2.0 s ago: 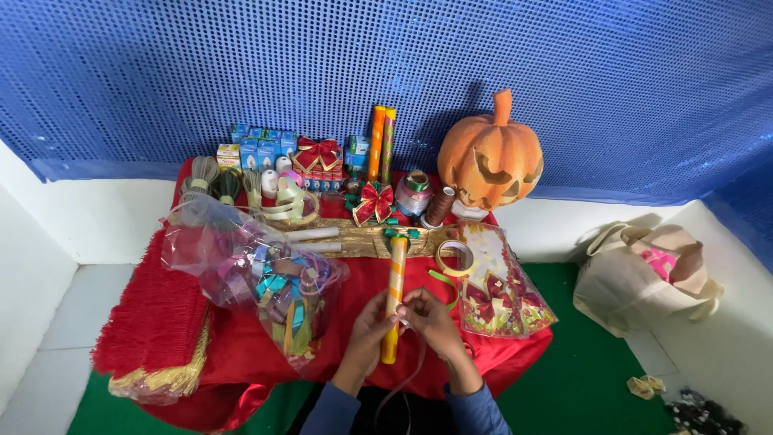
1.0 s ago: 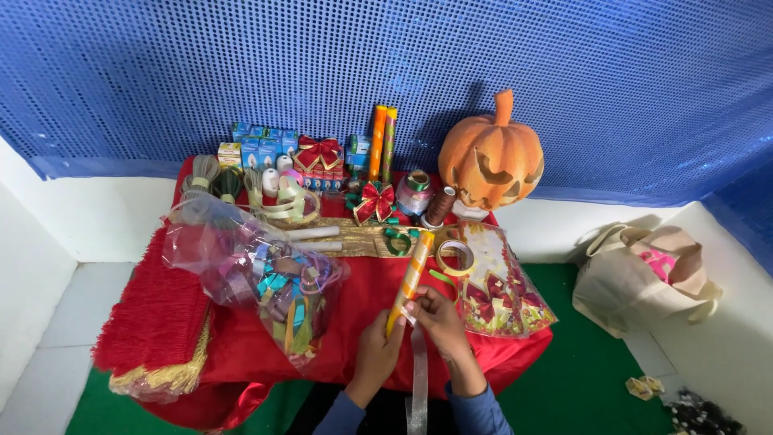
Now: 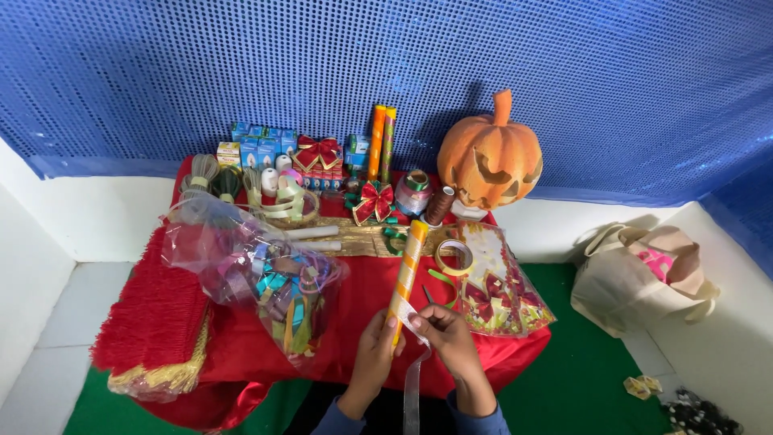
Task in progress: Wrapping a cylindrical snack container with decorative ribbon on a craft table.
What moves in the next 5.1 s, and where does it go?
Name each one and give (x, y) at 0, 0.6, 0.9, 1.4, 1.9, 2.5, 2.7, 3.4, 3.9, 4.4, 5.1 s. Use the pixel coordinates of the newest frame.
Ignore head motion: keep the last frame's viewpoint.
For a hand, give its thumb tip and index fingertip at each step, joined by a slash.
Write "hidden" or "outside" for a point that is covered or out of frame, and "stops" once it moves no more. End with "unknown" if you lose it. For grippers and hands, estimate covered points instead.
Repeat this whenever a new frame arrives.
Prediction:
orange snack tube with yellow caps: (406, 280) (410, 280) (405, 275) (407, 276) (405, 275) (403, 276) (403, 278) (413, 288) (411, 310) (382, 340) (383, 350)
sheer silver ribbon: (418, 336) (422, 338) (421, 342) (420, 342) (419, 342) (419, 339) (419, 339) (424, 369) (430, 380) (411, 404) (410, 408)
left hand: (393, 319)/(404, 312) (394, 320)/(393, 297) (387, 318)/(384, 297) (387, 317)/(388, 294) (386, 317)/(387, 290) (384, 316)/(386, 291) (378, 317)/(384, 292) (381, 316)/(419, 306) (382, 326)/(405, 316) (382, 300)/(382, 275) (370, 289)/(388, 294)
right hand: (414, 321)/(412, 326) (416, 330)/(416, 330) (410, 329)/(407, 322) (408, 329)/(403, 322) (407, 329)/(401, 325) (414, 326)/(409, 327) (413, 324)/(410, 331) (409, 330)/(404, 316) (410, 346)/(400, 337) (394, 375)/(386, 368) (396, 384)/(386, 377)

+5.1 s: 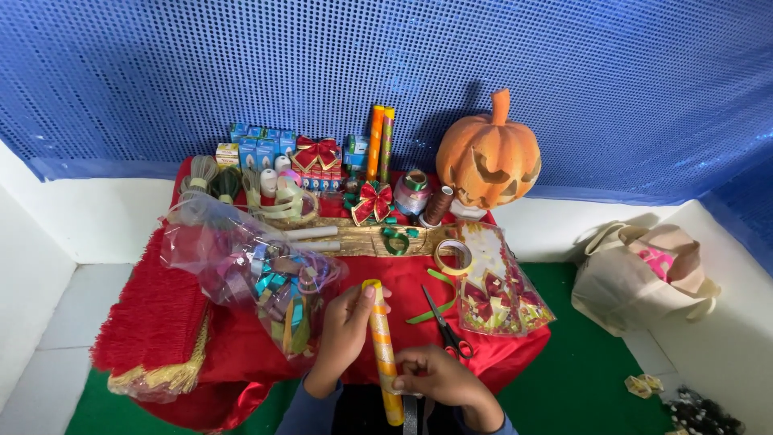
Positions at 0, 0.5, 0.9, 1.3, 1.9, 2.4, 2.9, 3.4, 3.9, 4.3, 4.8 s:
orange snack tube with yellow caps: (383, 350) (384, 348) (386, 337) (392, 322) (394, 308) (403, 304) (403, 311) (410, 311) (404, 309) stops
sheer silver ribbon: (411, 408) (411, 408) (411, 407) (411, 399) (419, 365) (424, 353) (433, 352) (423, 354) (432, 353) stops
left hand: (370, 290)/(387, 295) (366, 285)/(389, 289) (366, 286)/(383, 280) (402, 343)/(394, 328) (401, 321)/(402, 309) (404, 317)/(418, 306) (402, 325)/(419, 316) (408, 328)/(425, 317) (404, 325)/(417, 317) (408, 324)/(417, 318) (409, 317)/(405, 316)
right hand: (396, 384)/(387, 378) (397, 381)/(387, 373) (399, 369)/(392, 364) (403, 355)/(395, 344) (409, 343)/(406, 335) (424, 337)/(414, 331) (447, 335)/(443, 342) (434, 338)/(427, 331) (452, 351)/(448, 348) (459, 352)/(456, 355) (455, 352)/(455, 355)

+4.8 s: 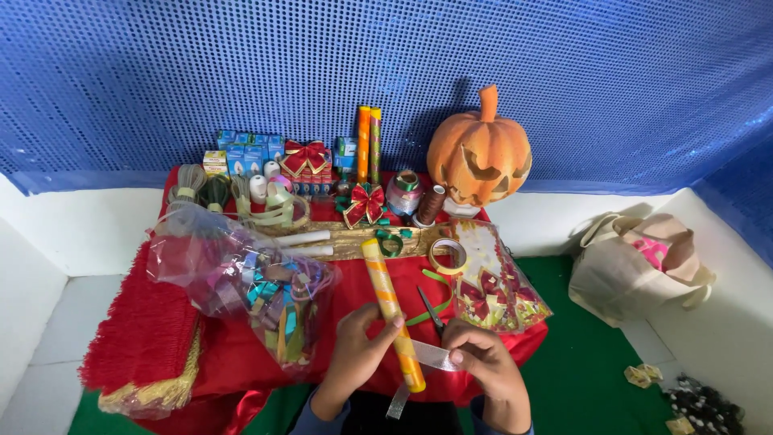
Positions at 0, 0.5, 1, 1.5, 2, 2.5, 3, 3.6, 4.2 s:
orange snack tube with yellow caps: (393, 314) (388, 313) (381, 316) (381, 324) (388, 336) (380, 325) (366, 315) (370, 322) (365, 333)
sheer silver ribbon: (431, 358) (422, 349) (423, 361) (417, 353) (418, 365) (419, 358) (417, 363) (473, 368) (454, 322)
left hand: (401, 322)/(398, 320) (397, 324)/(398, 320) (397, 330)/(387, 325) (393, 336)/(392, 331) (393, 351)/(397, 334) (397, 343)/(400, 320) (380, 326)/(386, 305) (386, 335)/(389, 316) (374, 346)/(381, 327)
right hand: (449, 355)/(449, 358) (439, 354)/(435, 345) (438, 359)/(432, 359) (441, 350)/(434, 347) (425, 352)/(414, 354) (417, 354)/(408, 356) (415, 359)/(436, 353) (455, 348)/(463, 348) (434, 330)/(426, 333)

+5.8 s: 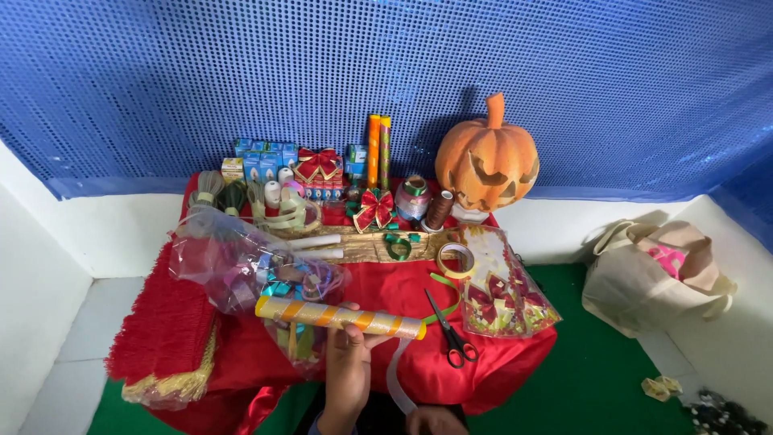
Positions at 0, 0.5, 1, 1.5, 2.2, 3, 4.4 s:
orange snack tube with yellow caps: (341, 318) (355, 315) (356, 316) (354, 320) (360, 319) (360, 314) (374, 329)
sheer silver ribbon: (396, 369) (412, 368) (419, 368) (414, 369) (456, 343) (440, 360) (459, 328)
left hand: (352, 330)/(357, 306) (358, 323)/(370, 303) (362, 322)/(371, 304) (368, 325)/(370, 309) (382, 326)/(380, 312) (380, 318)/(376, 313) (399, 335)/(394, 327)
right hand: (438, 421)/outside (427, 340)/(435, 342) (418, 344)/(421, 346) (414, 340)/(414, 342) (421, 326)/(425, 326) (418, 342)/(420, 338) (441, 313)/(437, 316)

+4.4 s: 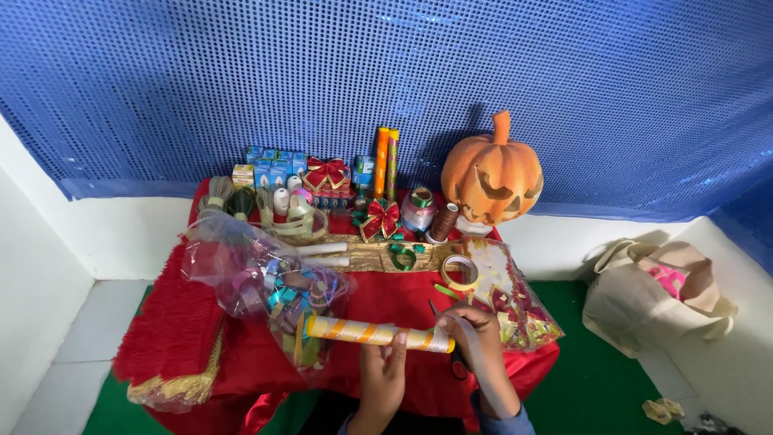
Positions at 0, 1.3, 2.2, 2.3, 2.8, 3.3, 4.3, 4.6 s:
orange snack tube with yellow caps: (379, 335) (368, 348) (358, 325) (361, 325) (361, 327) (363, 330) (371, 339) (372, 338)
sheer silver ribbon: (463, 336) (417, 337) (411, 346) (409, 360) (428, 373) (441, 367) (429, 329) (435, 320)
left hand: (404, 341)/(398, 333) (388, 354)/(385, 333) (374, 326)/(377, 322) (374, 325)/(379, 320) (377, 328)/(377, 321) (387, 331)/(380, 325) (399, 349)/(391, 329) (401, 349)/(394, 326)
right hand: (445, 321)/(441, 324) (411, 338)/(390, 321) (450, 338)/(461, 336) (442, 342)/(450, 340) (419, 348)/(424, 344) (424, 345)/(427, 338) (431, 341)/(428, 329) (433, 344)/(435, 326)

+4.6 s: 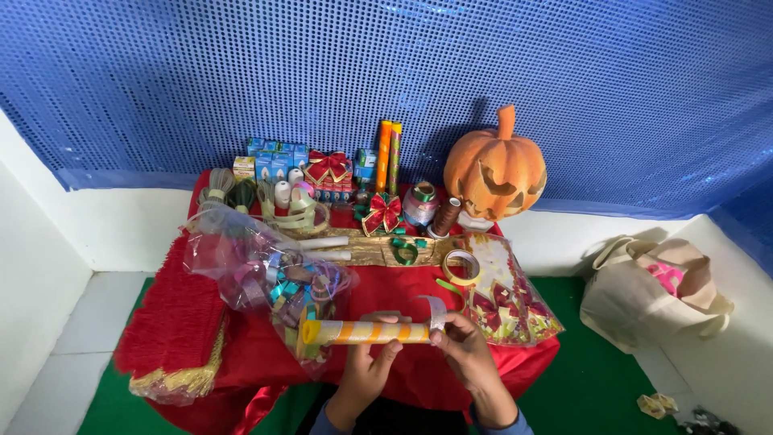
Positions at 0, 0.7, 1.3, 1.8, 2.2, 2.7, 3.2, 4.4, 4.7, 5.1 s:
orange snack tube with yellow caps: (372, 332) (367, 344) (364, 356) (365, 359) (362, 373) (387, 413) (394, 413) (394, 388) (371, 384) (367, 379)
sheer silver ribbon: (435, 314) (440, 320) (436, 316) (427, 322) (428, 326) (442, 369) (438, 366) (429, 371) (425, 365) (425, 361)
left hand: (402, 343)/(394, 320) (414, 348)/(408, 334) (411, 360)/(406, 342) (406, 369)/(405, 352) (405, 367)/(397, 326) (393, 371)/(417, 431) (417, 381)/(425, 427) (416, 399)/(394, 378) (413, 380)/(393, 373) (400, 367)/(396, 365)
right hand: (433, 338)/(435, 321) (430, 347)/(434, 335) (429, 346)/(433, 336) (426, 347)/(426, 335) (428, 354)/(428, 341) (441, 401)/(442, 384) (444, 401)/(450, 379) (431, 386)/(433, 374) (429, 368)/(433, 361) (429, 360)/(433, 359)

